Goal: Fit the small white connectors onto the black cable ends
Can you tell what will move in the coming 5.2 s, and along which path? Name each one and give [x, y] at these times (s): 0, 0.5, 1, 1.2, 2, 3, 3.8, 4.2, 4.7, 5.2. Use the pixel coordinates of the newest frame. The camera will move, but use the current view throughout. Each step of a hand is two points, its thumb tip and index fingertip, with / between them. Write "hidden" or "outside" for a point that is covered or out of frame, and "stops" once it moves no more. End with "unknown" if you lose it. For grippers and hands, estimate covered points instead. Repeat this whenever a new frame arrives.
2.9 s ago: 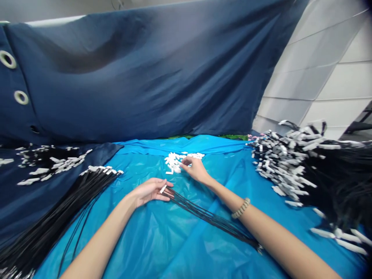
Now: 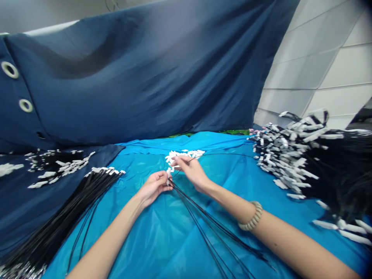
bundle of black cables: [203, 215] [205, 216] [211, 223] [212, 224] [208, 223] [209, 227] [208, 227] [209, 222] stops
small white connector: [169, 171] [172, 174] [179, 178] [181, 179] stops
left hand: [170, 174]/[171, 178] [173, 176]/[175, 180] [181, 181]/[183, 185] [183, 183]/[184, 187] [185, 185]/[187, 191] stops
right hand: [176, 158]/[173, 162] [203, 142]/[199, 141] [198, 179]/[193, 177] [197, 182]/[194, 182] [197, 184]/[194, 186] [193, 190]/[190, 183] [195, 191]/[190, 190] [231, 147]/[228, 141] [198, 181]/[197, 186] [198, 181]/[197, 186]

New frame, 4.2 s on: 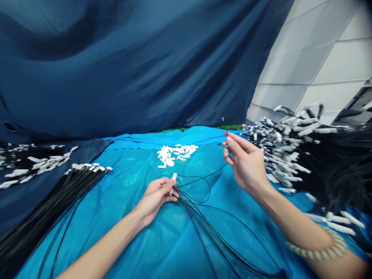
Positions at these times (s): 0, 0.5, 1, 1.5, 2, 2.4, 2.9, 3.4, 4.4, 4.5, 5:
small white connector: [174, 177] [174, 177] [175, 177] [174, 177] [175, 178] [179, 181] [175, 178] [170, 174] [169, 174] [172, 176] [168, 173]
right hand: [226, 140]/[223, 135] [191, 178]/[189, 183] [191, 178]/[190, 183] [191, 179]/[190, 185] [191, 180]/[190, 186] [189, 187]/[190, 192] [188, 183]/[184, 177] [189, 200]/[189, 199] [197, 177]/[194, 178] [198, 174]/[195, 175] [189, 192]/[180, 191]

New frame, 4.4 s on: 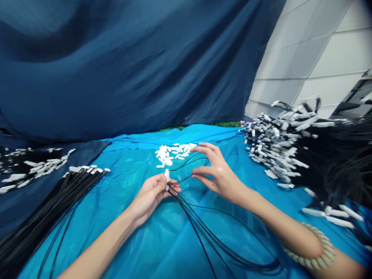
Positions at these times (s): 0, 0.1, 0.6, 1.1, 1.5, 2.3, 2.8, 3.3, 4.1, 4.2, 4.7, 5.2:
small white connector: [167, 174] [169, 175] [165, 173] [165, 172] [167, 173] [172, 178] [172, 178] [172, 179] [175, 182] [174, 179] [168, 174] [169, 175]
left hand: [169, 177]/[175, 183] [171, 178]/[176, 185] [169, 177]/[173, 180] [166, 175]/[172, 180] [169, 177]/[175, 182] [174, 182]/[179, 185] [174, 182]/[179, 186] [174, 183]/[180, 187] [177, 184]/[182, 190] [175, 182]/[180, 187] [171, 178]/[176, 183] [171, 178]/[176, 182]
right hand: [194, 176]/[192, 176] [195, 172]/[193, 174] [186, 191]/[178, 191] [192, 180]/[185, 179] [231, 137]/[225, 129] [189, 180]/[185, 181] [189, 182]/[186, 181] [189, 183]/[184, 183] [184, 184]/[184, 191] [186, 181]/[185, 183] [181, 200]/[182, 199] [184, 194]/[184, 196]

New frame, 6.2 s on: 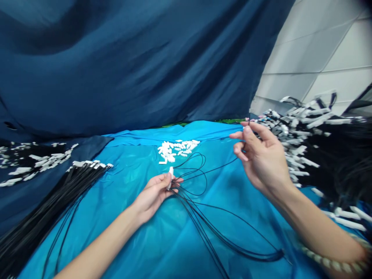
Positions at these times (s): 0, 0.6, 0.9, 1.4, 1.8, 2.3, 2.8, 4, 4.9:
bundle of black cables: [198, 214] [199, 217] [200, 217] [200, 218] [200, 218] [200, 221] [201, 223] [200, 209] [197, 210]
small white connector: [171, 171] [174, 173] [175, 174] [176, 175] [175, 175] [177, 177] [179, 179] [168, 169] [170, 170]
left hand: [173, 174]/[179, 180] [177, 177]/[182, 182] [178, 178]/[181, 184] [178, 179]/[182, 183] [178, 179]/[180, 184] [179, 180]/[178, 189] [180, 183]/[179, 190] [171, 172]/[177, 176] [173, 173]/[178, 177]
right hand: [242, 131]/[239, 128] [192, 178]/[188, 179] [192, 178]/[188, 179] [192, 176]/[189, 179] [191, 178]/[187, 182] [191, 181]/[190, 185] [189, 181]/[193, 190] [192, 181]/[187, 180] [234, 137]/[228, 127]

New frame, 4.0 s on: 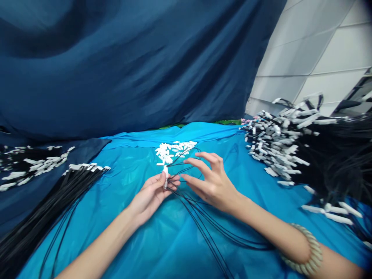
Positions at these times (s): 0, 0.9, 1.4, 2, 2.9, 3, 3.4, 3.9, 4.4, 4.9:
bundle of black cables: [198, 209] [194, 210] [196, 217] [196, 217] [196, 218] [196, 218] [196, 219] [197, 224] [198, 215] [194, 209]
small white connector: [166, 170] [167, 172] [171, 174] [171, 175] [171, 176] [171, 176] [171, 177] [179, 183] [168, 171] [167, 171]
left hand: [168, 173]/[175, 177] [171, 174]/[176, 178] [174, 179]/[179, 184] [174, 179]/[180, 184] [174, 180]/[179, 185] [174, 180]/[179, 185] [174, 181]/[179, 186] [180, 189]/[182, 194] [171, 177]/[176, 181] [171, 175]/[175, 179]
right hand: [189, 182]/[184, 181] [228, 138]/[223, 128] [193, 179]/[189, 176] [196, 178]/[189, 176] [193, 180]/[190, 180] [193, 180]/[191, 180] [194, 180]/[191, 180] [189, 190]/[188, 194] [187, 195]/[178, 197] [216, 148]/[208, 143]

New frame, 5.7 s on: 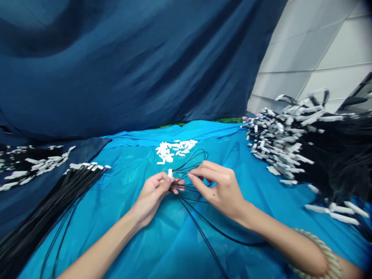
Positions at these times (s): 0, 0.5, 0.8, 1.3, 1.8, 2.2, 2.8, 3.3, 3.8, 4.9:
bundle of black cables: [196, 212] [196, 212] [196, 212] [197, 217] [198, 218] [199, 217] [194, 202] [195, 205] [194, 201] [190, 199]
small white connector: [170, 174] [171, 174] [172, 175] [176, 180] [177, 182] [177, 181] [163, 168] [166, 169] [165, 169] [161, 168]
left hand: [173, 177]/[178, 181] [175, 179]/[178, 182] [175, 179]/[177, 185] [178, 185]/[178, 192] [179, 186]/[178, 193] [179, 185]/[179, 192] [166, 171]/[173, 175] [168, 173]/[173, 177] [167, 172]/[171, 176] [164, 170]/[169, 173]
right hand: [192, 176]/[188, 180] [192, 176]/[190, 181] [190, 176]/[189, 183] [189, 186]/[191, 191] [190, 188]/[195, 195] [189, 188]/[193, 196] [187, 189]/[185, 185] [185, 195]/[184, 189] [188, 191]/[182, 190] [187, 194]/[179, 190]

